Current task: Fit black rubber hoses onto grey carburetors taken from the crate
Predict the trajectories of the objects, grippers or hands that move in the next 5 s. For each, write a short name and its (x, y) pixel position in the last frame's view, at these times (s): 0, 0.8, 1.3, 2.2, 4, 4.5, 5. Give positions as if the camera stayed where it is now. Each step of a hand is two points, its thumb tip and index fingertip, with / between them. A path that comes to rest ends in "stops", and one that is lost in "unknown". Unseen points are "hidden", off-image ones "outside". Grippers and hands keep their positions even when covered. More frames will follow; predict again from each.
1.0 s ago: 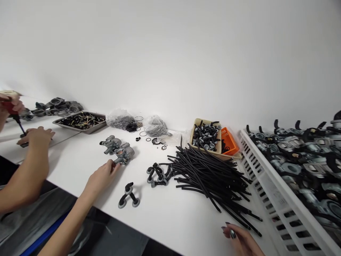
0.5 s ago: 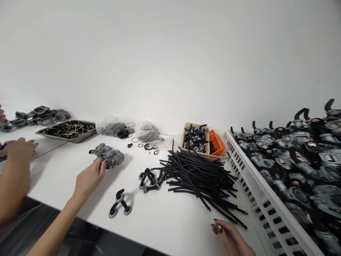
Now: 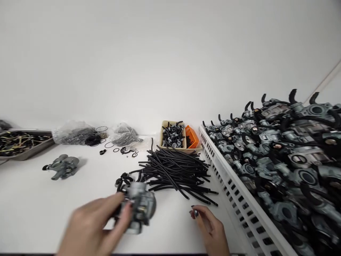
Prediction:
grey metal carburetor: (136, 206) (169, 209) (167, 209) hidden hidden hidden hidden
left hand: (126, 206)/(124, 206) (175, 204)/(163, 211) (167, 225)/(162, 190) unknown
right hand: (197, 212)/(192, 210) (197, 211)/(192, 210) (192, 185)/(187, 184) (182, 133)/(182, 132) (197, 192)/(193, 198) (198, 192)/(190, 198) (196, 200)/(191, 186)

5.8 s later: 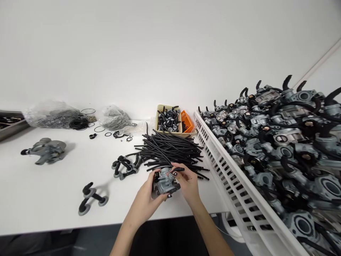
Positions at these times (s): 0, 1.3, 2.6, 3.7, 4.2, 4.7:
left hand: (164, 193)/(161, 170) (164, 184)/(160, 168) (162, 182)/(156, 167) unknown
right hand: (173, 171)/(170, 164) (174, 170)/(172, 163) (171, 171)/(170, 163) (201, 181)/(202, 162) outside (191, 174)/(193, 160)

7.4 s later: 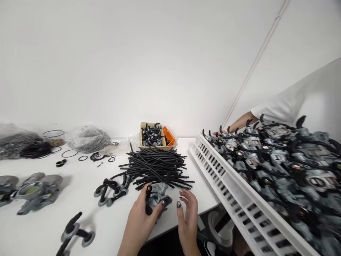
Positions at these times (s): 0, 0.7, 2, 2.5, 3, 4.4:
right hand: (181, 203)/(185, 191) (183, 194)/(184, 184) (186, 189)/(183, 179) (184, 189)/(179, 179) (183, 188)/(179, 179) (170, 181)/(166, 182)

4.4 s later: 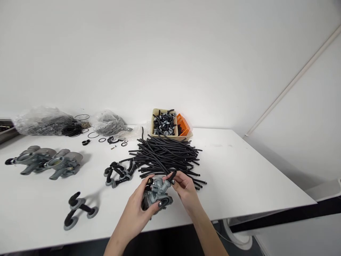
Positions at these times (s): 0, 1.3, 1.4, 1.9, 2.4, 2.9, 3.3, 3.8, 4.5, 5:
right hand: (170, 178)/(167, 178) (167, 179)/(163, 177) (166, 179)/(164, 180) (166, 180)/(166, 182) (168, 179)/(166, 179) (162, 180)/(167, 180) (169, 178)/(163, 176) (167, 184)/(164, 177) (164, 186)/(164, 182) (170, 185)/(167, 181)

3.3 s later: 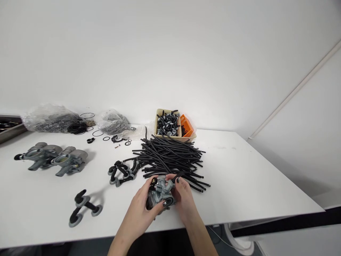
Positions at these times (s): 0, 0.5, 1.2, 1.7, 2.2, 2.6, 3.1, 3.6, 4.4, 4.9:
short black rubber hose with metal cap: (176, 176) (175, 178) (177, 180) (174, 177) (174, 178) (180, 183) (179, 182) (178, 181) (178, 183) (176, 178)
left hand: (160, 199)/(157, 175) (160, 198)/(157, 175) (161, 201)/(158, 176) (162, 197)/(158, 176) (161, 199)/(157, 177) (161, 206)/(159, 178) (161, 202)/(158, 177) stops
right hand: (174, 179)/(167, 176) (171, 185)/(168, 178) (169, 187)/(168, 182) (174, 186)/(171, 182) (173, 187)/(170, 179) (171, 190)/(169, 183) (174, 187)/(172, 183) (175, 186)/(171, 179) (173, 189)/(170, 184) (176, 188)/(176, 188)

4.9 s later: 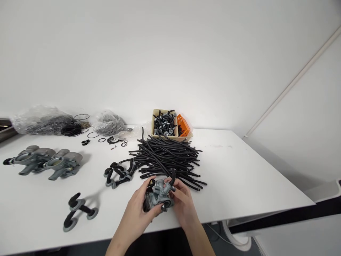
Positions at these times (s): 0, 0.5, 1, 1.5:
short black rubber hose with metal cap: (173, 178) (176, 182) (179, 185) (175, 183)
right hand: (173, 188)/(173, 188) (168, 189)/(167, 181) (171, 189)/(169, 187) (172, 189)/(170, 183)

